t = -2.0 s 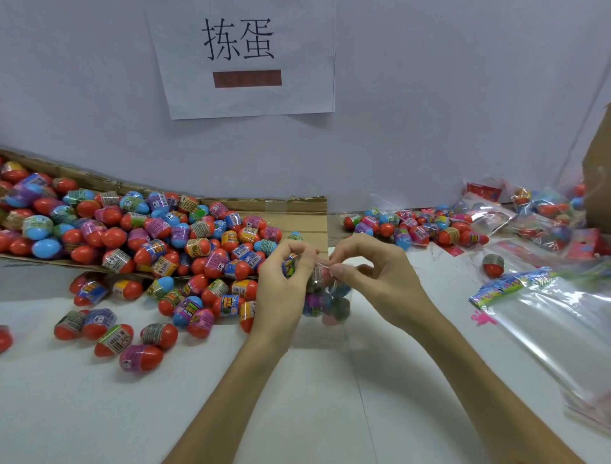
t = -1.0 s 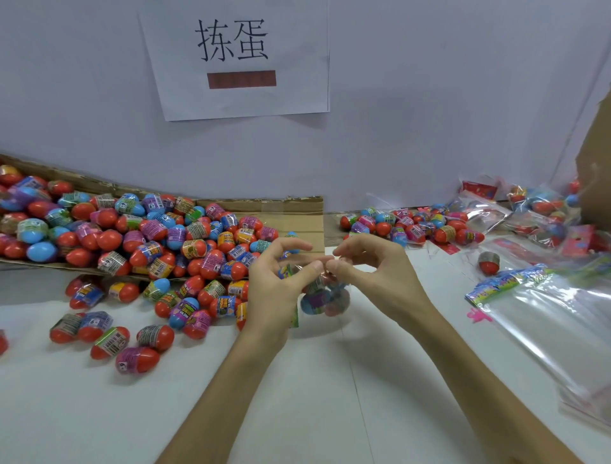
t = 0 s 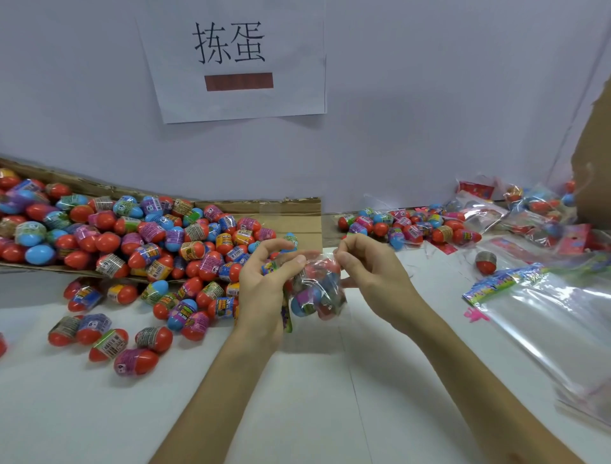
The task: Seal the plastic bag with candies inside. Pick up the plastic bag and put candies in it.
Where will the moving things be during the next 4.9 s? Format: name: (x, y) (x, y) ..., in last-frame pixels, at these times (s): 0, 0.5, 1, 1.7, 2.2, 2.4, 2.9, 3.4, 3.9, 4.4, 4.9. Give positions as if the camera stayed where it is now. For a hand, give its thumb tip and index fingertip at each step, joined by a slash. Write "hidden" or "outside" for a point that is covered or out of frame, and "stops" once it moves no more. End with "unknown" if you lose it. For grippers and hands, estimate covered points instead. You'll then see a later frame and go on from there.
clear bag of red and blue candy eggs: (316, 287) (323, 294) (331, 284) (331, 257) (332, 258) (331, 261) (412, 191) hidden hidden hidden hidden
left hand: (303, 261)/(296, 246) (315, 270)/(315, 255) (310, 257)/(318, 259) (301, 255)/(308, 250) (305, 256)/(308, 247) (304, 255)/(306, 245) (277, 249)/(286, 250) (286, 253)/(295, 254) (278, 288)/(296, 263) (311, 272)/(326, 264) (316, 278)/(330, 272)
right hand: (339, 254)/(335, 261) (333, 260)/(335, 270) (332, 250)/(331, 246) (347, 245)/(343, 232) (347, 259)/(346, 225) (357, 237)/(349, 232) (444, 207)/(433, 193) (394, 249)/(379, 250) (407, 252)/(398, 246) (419, 255)/(412, 244) (475, 322)/(488, 296)

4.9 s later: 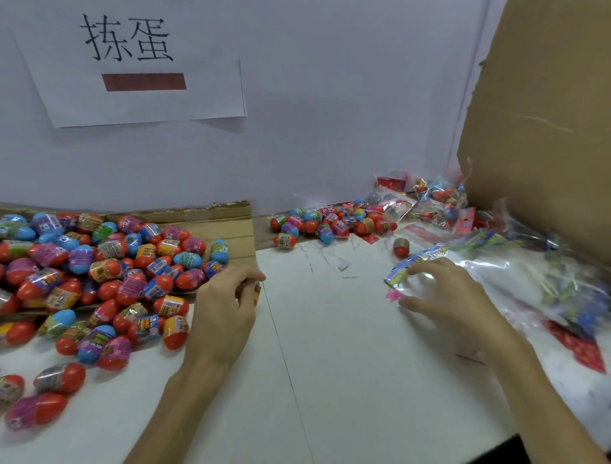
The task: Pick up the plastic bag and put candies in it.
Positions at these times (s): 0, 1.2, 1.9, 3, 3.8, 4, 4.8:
clear plastic bag with colorful header: (449, 292) (429, 287) (290, 239) (230, 271) (231, 268) (209, 261) (212, 255)
red candy egg with yellow wrapper: (256, 292) (267, 315) (244, 305) (228, 311) (208, 301) (203, 299) (238, 308)
left hand: (248, 282)/(262, 274) (291, 295)/(290, 307) (280, 284)/(283, 262) (235, 259)/(242, 284) (229, 255)/(239, 282) (203, 251)/(219, 265) (196, 251)/(213, 255)
right hand: (395, 301)/(403, 277) (407, 287)/(406, 288) (312, 216)/(309, 221) (259, 253)/(264, 221) (258, 257)/(262, 234) (231, 303)/(220, 303) (233, 310)/(231, 305)

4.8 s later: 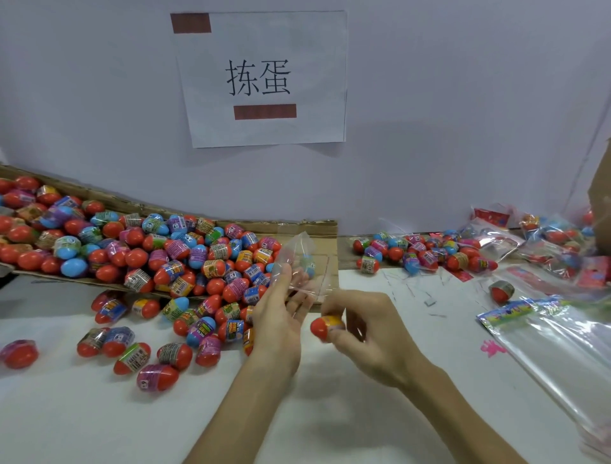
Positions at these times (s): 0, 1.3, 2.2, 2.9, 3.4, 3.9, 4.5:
clear plastic bag with colorful header: (304, 270) (309, 270) (299, 270) (312, 276) (335, 280) (335, 284) (342, 302)
red candy egg with yellow wrapper: (327, 326) (348, 277) (342, 282) (328, 281) (352, 273) (341, 274) (341, 281)
left hand: (292, 264)/(302, 269) (298, 270)/(323, 271) (300, 272)/(314, 274) (338, 292)/(340, 279) (350, 303)/(352, 281) (348, 276)/(361, 280) (344, 296)/(365, 302)
right hand: (322, 327)/(320, 322) (338, 281)/(353, 269) (335, 289)/(344, 272) (339, 287)/(335, 272) (345, 286)/(366, 259) (350, 280)/(354, 274) (345, 283)/(348, 264)

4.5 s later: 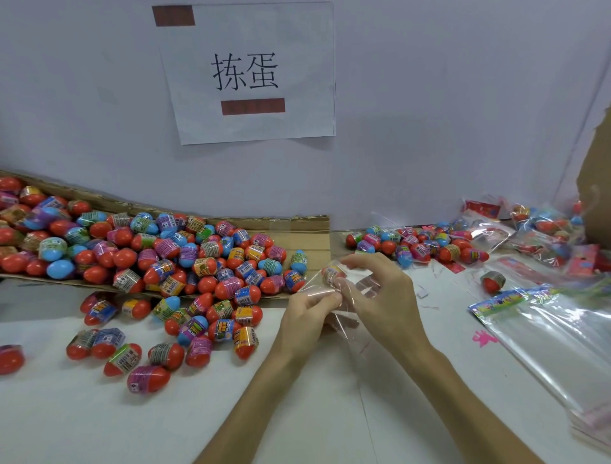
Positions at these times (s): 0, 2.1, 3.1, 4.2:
clear plastic bag with colorful header: (334, 297) (217, 284) (275, 282) (267, 281)
red candy egg with yellow wrapper: (333, 276) (203, 260) (265, 268) (256, 267)
red candy egg with pink wrapper: (148, 379) hidden (373, 286) (309, 277)
red candy egg with gold wrapper: (245, 342) (326, 327) hidden (422, 308)
left hand: (336, 290)/(357, 296) (210, 264)/(231, 264) (262, 265)/(290, 263) (266, 267)/(288, 258)
right hand: (337, 277)/(340, 258) (242, 347)/(218, 329) (358, 293)/(361, 279) (314, 283)/(320, 271)

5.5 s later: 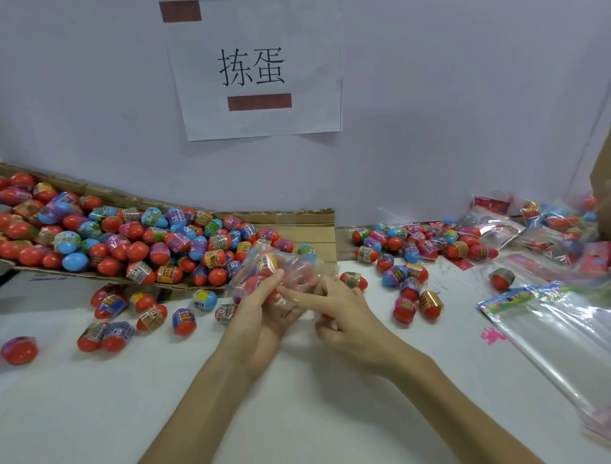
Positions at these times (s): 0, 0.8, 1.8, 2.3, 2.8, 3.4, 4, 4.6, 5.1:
clear plastic bag with colorful header: (275, 277) (265, 276) (293, 287) (283, 278) (271, 277) (276, 284) (302, 270) (322, 315) (301, 279)
red candy egg with yellow wrapper: (268, 264) hidden (292, 269) (264, 265) (260, 264) (273, 263) (289, 294) (307, 330) (294, 300)
red candy egg with pink wrapper: (250, 286) (239, 280) (259, 285) (268, 288) hidden hidden (299, 278) (335, 335) (321, 287)
red candy egg with green wrapper: (327, 316) (296, 298) (290, 281) (287, 273) (284, 269) (298, 260) (313, 251) hidden hidden
red candy egg with dark wrapper: (353, 281) (337, 278) (351, 282) (353, 282) (321, 280) (293, 295) (327, 268) (338, 300) (306, 262)
left hand: (285, 271)/(307, 268) (265, 265)/(279, 253) (307, 278)/(328, 277) (275, 264)/(297, 265) (276, 263)/(296, 261) (288, 270)/(311, 270) (236, 248)/(293, 253) (318, 288)/(330, 281) (291, 264)/(298, 253)
right hand: (323, 318)/(277, 287) (332, 284)/(328, 273) (320, 283)/(350, 273) (355, 288)/(342, 270) (322, 289)/(326, 275) (300, 305)/(297, 281) (341, 259)/(336, 246) (341, 278)/(330, 277) (311, 288)/(310, 276)

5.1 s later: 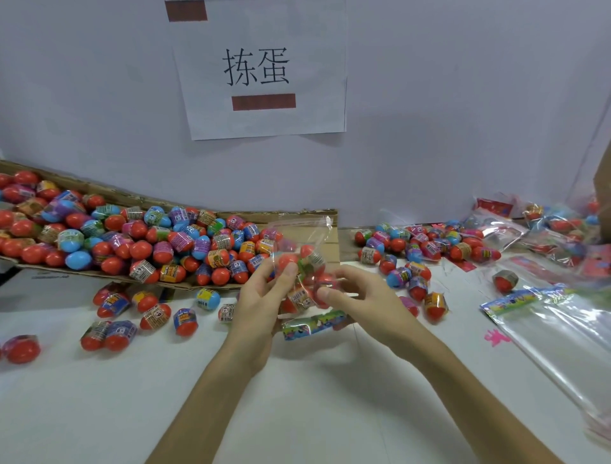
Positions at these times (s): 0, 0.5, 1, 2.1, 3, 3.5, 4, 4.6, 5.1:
clear plastic bag with colorful header: (305, 279) (322, 296) (319, 298) (281, 281) (304, 310) (287, 293) (313, 314) (325, 305) (286, 270)
red candy egg with yellow wrapper: (299, 300) (316, 315) (308, 321) (282, 317) (293, 334) (280, 324) (301, 342) (315, 324) hidden
red candy egg with pink wrapper: (326, 287) (345, 311) (335, 312) (308, 300) (320, 327) (307, 310) (330, 338) (343, 322) (305, 280)
red candy egg with green wrapper: hidden hidden (305, 298) hidden (296, 308) (300, 312) (304, 316) hidden hidden
red candy egg with dark wrapper: (310, 262) (332, 277) (323, 281) (283, 270) (311, 291) (288, 275) (325, 306) (342, 293) (291, 255)
left hand: (296, 264)/(303, 253) (312, 275)/(319, 269) (304, 279)/(310, 270) (267, 256)/(276, 249) (293, 265)/(307, 261) (269, 258)/(277, 254) (305, 267)/(323, 273) (334, 290)/(334, 285) (295, 269)/(293, 256)
right hand: (316, 288)/(314, 276) (340, 300)/(341, 303) (339, 269)/(330, 270) (318, 298)/(324, 299) (349, 255)/(342, 267) (317, 293)/(318, 311) (320, 284)/(324, 283) (338, 270)/(339, 274) (316, 307)/(313, 283)

